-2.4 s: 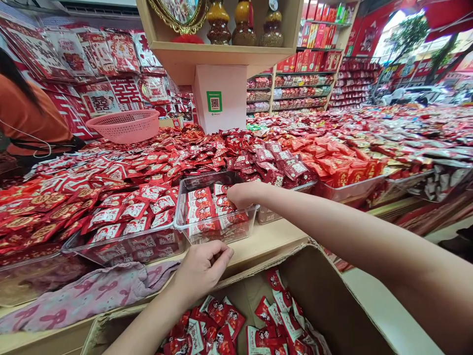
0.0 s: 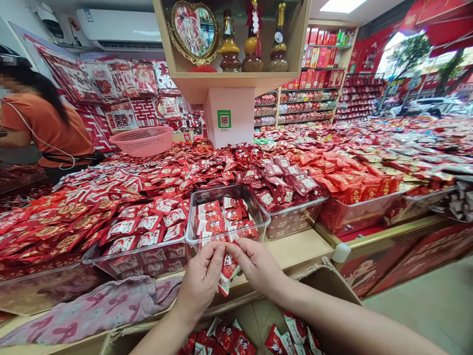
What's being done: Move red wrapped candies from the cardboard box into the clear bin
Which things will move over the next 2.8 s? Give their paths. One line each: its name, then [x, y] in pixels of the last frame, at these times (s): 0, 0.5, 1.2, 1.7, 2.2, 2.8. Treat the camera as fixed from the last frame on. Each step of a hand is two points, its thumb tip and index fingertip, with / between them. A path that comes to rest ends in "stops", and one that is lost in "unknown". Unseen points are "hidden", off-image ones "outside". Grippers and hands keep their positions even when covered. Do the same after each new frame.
red and white wrapped candy: [228, 269] [236, 267] [241, 269] [242, 258] [237, 216] [235, 218]
left hand: [225, 249]/[231, 248] [248, 278]/[245, 256] [233, 260]/[228, 241] [221, 247]/[225, 241] [228, 252]/[230, 250] [232, 255]/[235, 255]
right hand: [230, 247]/[240, 264] [247, 256]/[257, 274] [245, 302]/[239, 246] [250, 250]/[249, 244] [243, 212]/[235, 211] [238, 221]/[236, 216]

